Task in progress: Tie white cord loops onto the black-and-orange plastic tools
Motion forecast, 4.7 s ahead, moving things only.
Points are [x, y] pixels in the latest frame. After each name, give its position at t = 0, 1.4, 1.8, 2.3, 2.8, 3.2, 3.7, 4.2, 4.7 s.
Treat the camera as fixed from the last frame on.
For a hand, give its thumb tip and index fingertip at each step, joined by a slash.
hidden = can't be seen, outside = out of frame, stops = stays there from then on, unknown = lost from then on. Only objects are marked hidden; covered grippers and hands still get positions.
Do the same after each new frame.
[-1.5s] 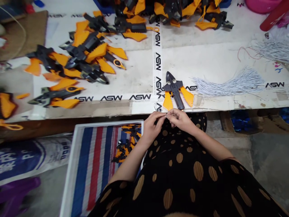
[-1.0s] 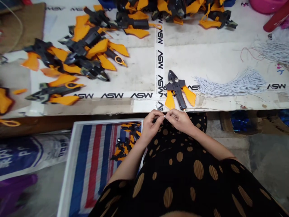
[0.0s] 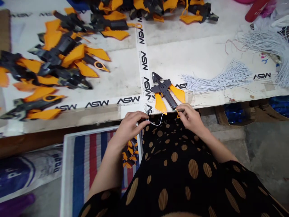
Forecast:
black-and-orange plastic tool: [165, 92] [160, 91] stops
white cord: [158, 124] [164, 124] [165, 122] [169, 122] [168, 121] [168, 122] [168, 122] [175, 122] [174, 122]
left hand: [150, 121]/[150, 119] [170, 102]/[171, 103] [173, 102]/[172, 104] [172, 103]/[171, 105] [174, 102]/[172, 105] stops
right hand: [177, 114]/[174, 111] [167, 128]/[162, 123] [176, 120]/[171, 118] [181, 105]/[177, 101] stops

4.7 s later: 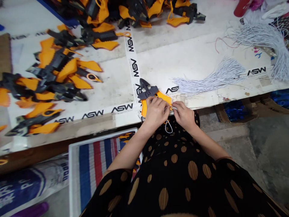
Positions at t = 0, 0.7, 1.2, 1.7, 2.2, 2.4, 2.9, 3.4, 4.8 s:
white cord: [168, 127] [165, 126] [192, 108] [170, 113] [168, 116] [167, 116] [166, 118] [167, 116] [165, 116]
left hand: [168, 105]/[167, 109] [170, 105]/[171, 105] [167, 101]/[170, 98] [169, 113]/[168, 116] [167, 117]/[168, 116] [165, 118]/[168, 117] [166, 116]/[165, 120] [164, 118]/[165, 118] [163, 122]/[165, 121]
right hand: [173, 109]/[171, 105] [173, 108]/[171, 106] [219, 92]/[217, 95] [171, 114]/[171, 114] [167, 116]/[167, 117] [166, 117]/[168, 116] [166, 118]/[167, 119] [166, 118]/[169, 119] [163, 120]/[168, 122]

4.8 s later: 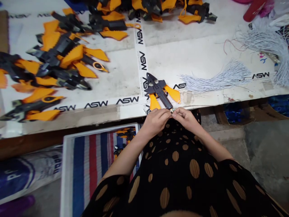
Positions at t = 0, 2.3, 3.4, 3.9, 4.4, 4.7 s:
black-and-orange plastic tool: [62, 49] [62, 49] [129, 53] [155, 55] [148, 82] [164, 89]
white cord: hidden hidden [171, 80] [191, 115] [188, 120] [181, 119]
black-and-orange plastic tool: [29, 107] [35, 97] [77, 87] stops
black-and-orange plastic tool: [67, 78] [67, 78] [113, 76] [111, 68] stops
black-and-orange plastic tool: [84, 58] [73, 53] [133, 68] stops
black-and-orange plastic tool: [15, 69] [18, 59] [82, 56] stops
black-and-orange plastic tool: hidden [49, 40] [79, 35] [89, 36] stops
left hand: [170, 117]/[171, 116] [18, 69]/[17, 66] [129, 53]/[130, 50] [169, 70]/[175, 71] [146, 103]/[161, 103] [156, 112]/[172, 111]
right hand: [171, 115]/[174, 117] [97, 55]/[101, 59] [174, 77]/[172, 81] [209, 94]/[207, 93] [194, 102]/[193, 102] [178, 107]/[180, 107]

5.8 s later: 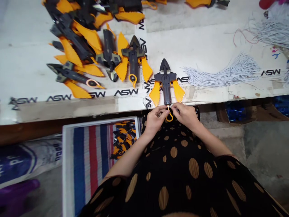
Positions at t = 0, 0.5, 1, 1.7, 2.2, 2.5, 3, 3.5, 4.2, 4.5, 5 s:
white cord: [172, 107] [171, 107] [170, 107] [170, 107] [170, 107] [170, 107] [170, 108] [169, 108] [169, 107] [169, 108] [152, 110]
left hand: [170, 111]/[168, 108] [170, 111]/[168, 108] [170, 111]/[168, 108] [169, 111]/[168, 108] [169, 112]/[168, 108] [169, 112]/[168, 108] [169, 112]/[168, 108] [168, 111]/[167, 111] [169, 111]/[168, 108] [168, 109]/[169, 110] [142, 114]/[143, 117]
right hand: [173, 108]/[172, 109] [172, 108]/[171, 108] [171, 108]/[170, 108] [171, 108]/[170, 109] [171, 109]/[170, 109] [171, 108]/[170, 108] [171, 108]/[169, 109] [171, 108]/[169, 109] [171, 108]/[169, 108] [169, 110]/[167, 105] [162, 113]/[157, 106]

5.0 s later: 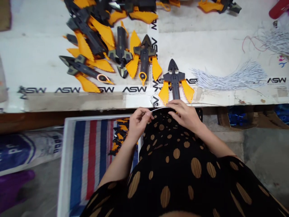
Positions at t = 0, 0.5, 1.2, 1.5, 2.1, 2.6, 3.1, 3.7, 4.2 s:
white cord: [159, 108] [165, 105] [166, 104] [166, 106] [163, 106] [151, 114] [161, 110] [162, 113] [163, 111]
left hand: [150, 112]/[150, 115] [162, 106]/[162, 104] [164, 105]/[163, 102] [165, 105]/[163, 103] [161, 106]/[159, 108] [150, 120]/[150, 120] [159, 112]/[161, 112] [162, 110]/[161, 115] [162, 111]/[163, 112]
right hand: [169, 112]/[164, 106] [170, 103]/[169, 104] [169, 102]/[170, 103] [168, 103]/[170, 104] [167, 105]/[166, 101] [155, 114]/[151, 111] [160, 109]/[161, 110] [164, 112]/[162, 115] [163, 112]/[164, 112]

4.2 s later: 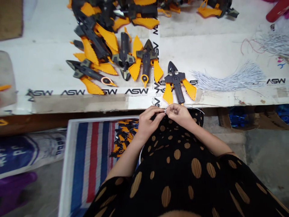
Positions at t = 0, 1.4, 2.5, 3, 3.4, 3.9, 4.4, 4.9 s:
white cord: [165, 112] [165, 111] [196, 106] [183, 112] [181, 114] [180, 114] [177, 115] [181, 117]
left hand: [164, 112]/[165, 112] [163, 113]/[164, 112] [181, 108]/[181, 101] [189, 103]/[188, 105] [185, 101]/[184, 103] [188, 100]/[189, 101] [186, 101]/[185, 102] [189, 100]/[187, 102]
right hand: [165, 112]/[166, 113] [165, 111]/[166, 113] [211, 104]/[208, 103] [177, 120]/[171, 118] [196, 113]/[190, 109] [194, 102]/[191, 96] stops

